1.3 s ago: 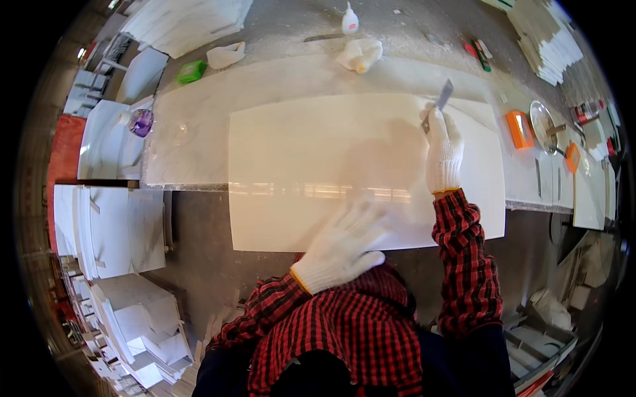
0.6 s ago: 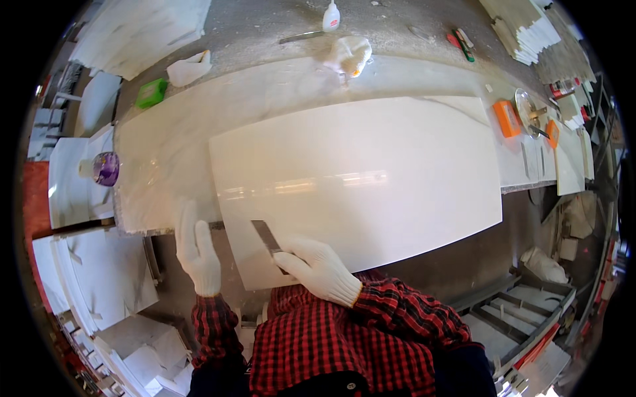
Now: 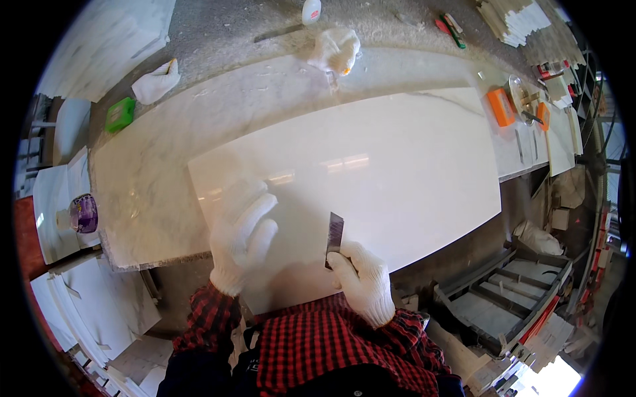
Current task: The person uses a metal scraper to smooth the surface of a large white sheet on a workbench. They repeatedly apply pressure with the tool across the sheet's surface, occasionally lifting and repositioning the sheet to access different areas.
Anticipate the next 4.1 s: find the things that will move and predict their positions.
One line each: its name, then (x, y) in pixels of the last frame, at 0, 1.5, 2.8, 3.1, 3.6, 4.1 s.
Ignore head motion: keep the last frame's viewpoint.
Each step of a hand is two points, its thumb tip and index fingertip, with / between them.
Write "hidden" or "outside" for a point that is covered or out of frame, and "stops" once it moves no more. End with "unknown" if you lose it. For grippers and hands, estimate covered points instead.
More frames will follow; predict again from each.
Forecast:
wide metal scraper blade: (334, 236) (327, 214) (497, 169) (499, 174) (498, 182) (497, 183)
narrow metal scraper blade: (519, 147) (519, 147) (516, 168) (508, 181) (515, 180) (526, 180)
left hand: (266, 223)/(268, 200) (335, 240)/(344, 229) (492, 183)/(483, 184) (495, 188)/(485, 187) (492, 194)/(484, 191) (485, 197)/(480, 189)
right hand: (330, 257)/(328, 252) (351, 252)/(353, 199) (514, 180)/(509, 174) (512, 192)/(503, 190) (507, 193)/(502, 191) (519, 193)/(513, 190)

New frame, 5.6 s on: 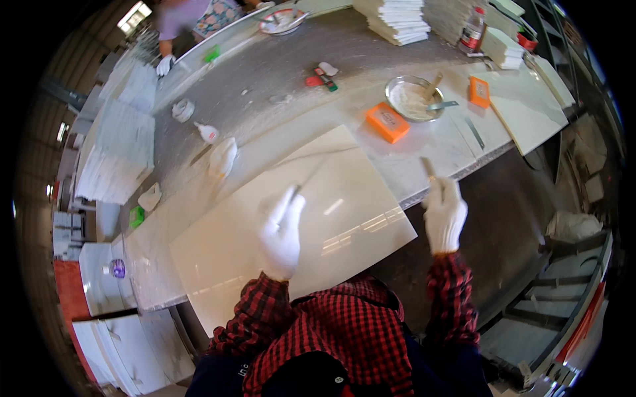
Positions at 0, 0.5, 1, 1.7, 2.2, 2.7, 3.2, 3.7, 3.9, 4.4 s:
wide metal scraper blade: (309, 178) (196, 227) (283, 270) (360, 323) (357, 321) (266, 298) (256, 254) (257, 245) (250, 242) (251, 242)
narrow metal scraper blade: (429, 171) (436, 154) stops
left hand: (298, 204)/(296, 190) (201, 249)/(212, 244) (258, 283)/(267, 287) (228, 265)/(210, 231) (316, 256)/(305, 213) (193, 223)/(189, 206) (190, 266)/(177, 249) stops
right hand: (432, 186)/(432, 183) (343, 240)/(345, 205) (323, 291)/(329, 279) (359, 324)/(348, 317) (350, 320)/(344, 315) (268, 313)/(270, 294) (260, 273)/(260, 251) (258, 263)/(260, 238) (253, 260)/(255, 236) (252, 259)/(256, 237)

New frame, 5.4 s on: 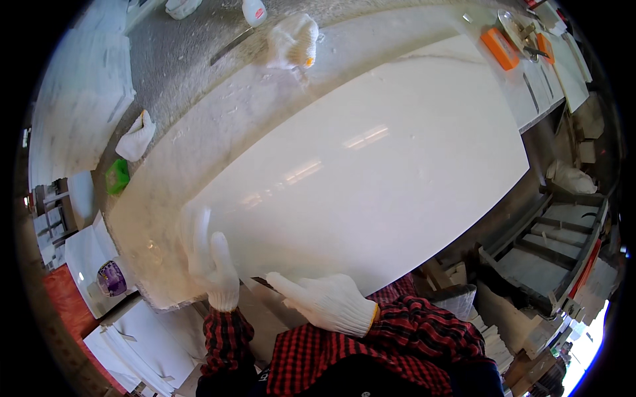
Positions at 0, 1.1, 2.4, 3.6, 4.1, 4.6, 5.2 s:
large white marble sheet: (366, 174) (366, 174) (375, 172) (365, 164) (367, 164) (376, 158) (374, 156)
wide metal scraper blade: (265, 284) (480, 245) (532, 157) (516, 183) (522, 170) (533, 127) (527, 155)
left hand: (212, 237)/(199, 211) (364, 239)/(386, 205) (288, 273)/(257, 262) (294, 267)/(263, 259) (292, 266)/(263, 260) (290, 268)/(261, 260) (287, 271)/(258, 261)
right hand: (291, 301)/(278, 279) (472, 258)/(481, 238) (533, 173)/(525, 165) (513, 193)/(508, 186) (519, 182)/(513, 174) (531, 145)/(524, 136) (527, 170)/(520, 162)

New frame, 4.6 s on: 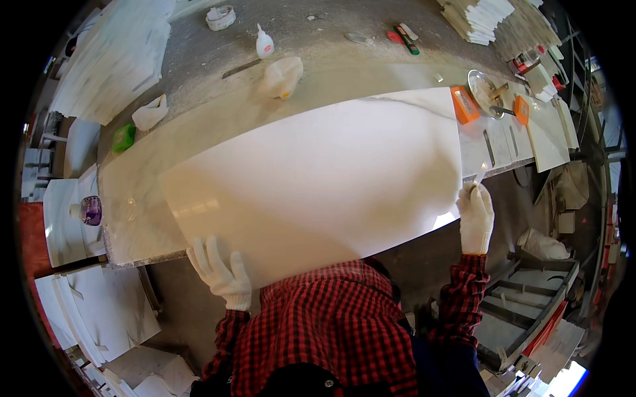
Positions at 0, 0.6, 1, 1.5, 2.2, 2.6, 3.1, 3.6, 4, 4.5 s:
large white marble sheet: (326, 184) (328, 181) (333, 180) (325, 185) (321, 191) (315, 195) (305, 195) (305, 193) (303, 193) (299, 201)
wide metal scraper blade: (480, 176) (474, 203) (488, 131) (483, 100) (485, 131) (411, 213) (315, 239) (290, 244) (315, 215) (316, 184)
left hand: (233, 254)/(212, 239) (230, 257)/(209, 239) (227, 256)/(208, 241) (222, 260)/(205, 243) (227, 256)/(209, 239) (235, 261)/(216, 240) (241, 265)/(222, 242) (244, 269)/(228, 247) stops
right hand: (476, 192)/(470, 185) (471, 217)/(466, 210) (497, 144)/(491, 142) (487, 105)/(483, 105) (496, 139)/(488, 137) (422, 224)/(416, 221) (330, 252)/(327, 247) (305, 257)/(303, 252) (328, 232)/(329, 224) (335, 189)/(332, 188)

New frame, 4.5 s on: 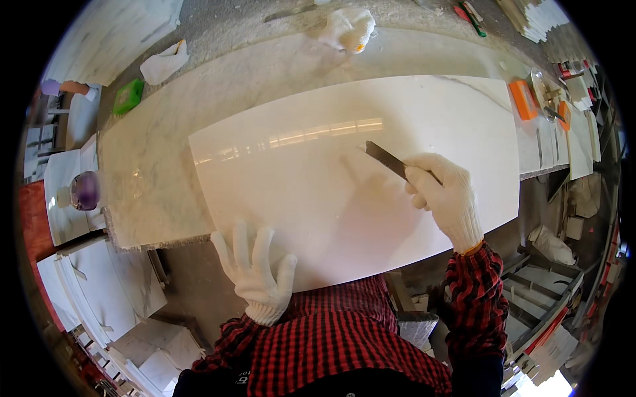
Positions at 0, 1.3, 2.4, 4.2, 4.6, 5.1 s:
large white marble sheet: (360, 179) (360, 180) (361, 182) (378, 168) stops
wide metal scraper blade: (389, 162) (388, 166) (379, 169) (364, 165) (369, 176) (467, 128)
left hand: (285, 259)/(266, 230) (286, 258)/(267, 230) (282, 257)/(266, 229) (249, 217)/(232, 196) (242, 202)/(224, 176) (319, 150)/(313, 124)
right hand: (415, 172)/(406, 168) (419, 182)/(414, 168) (408, 192)/(401, 172) (384, 191)/(382, 174) (393, 199)/(387, 184) (465, 149)/(469, 133)

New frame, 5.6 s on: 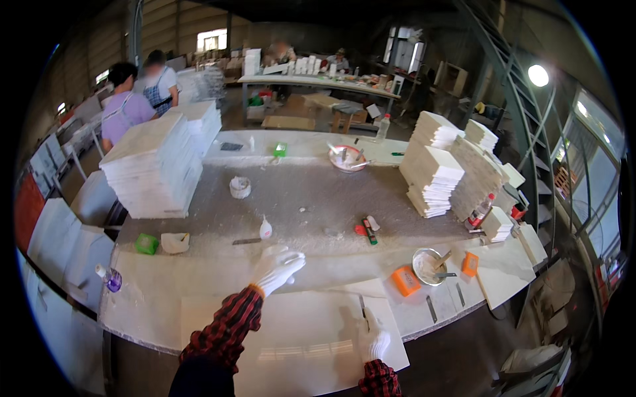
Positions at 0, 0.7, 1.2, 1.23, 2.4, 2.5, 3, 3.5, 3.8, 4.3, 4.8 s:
small white glue bottle: (265, 229) (266, 230) (235, 316) (236, 324) (255, 349) (255, 348) (253, 346) (254, 345) (254, 345) (228, 276) (286, 227)
left hand: (298, 262)/(298, 257) (269, 234)/(263, 228) (235, 318)/(229, 311) (236, 327)/(229, 319) (255, 357)/(249, 354) (255, 357)/(249, 354) (252, 352)/(249, 353) (252, 351)/(250, 354) (252, 351)/(249, 354) (229, 280)/(231, 275) (287, 230)/(281, 223)

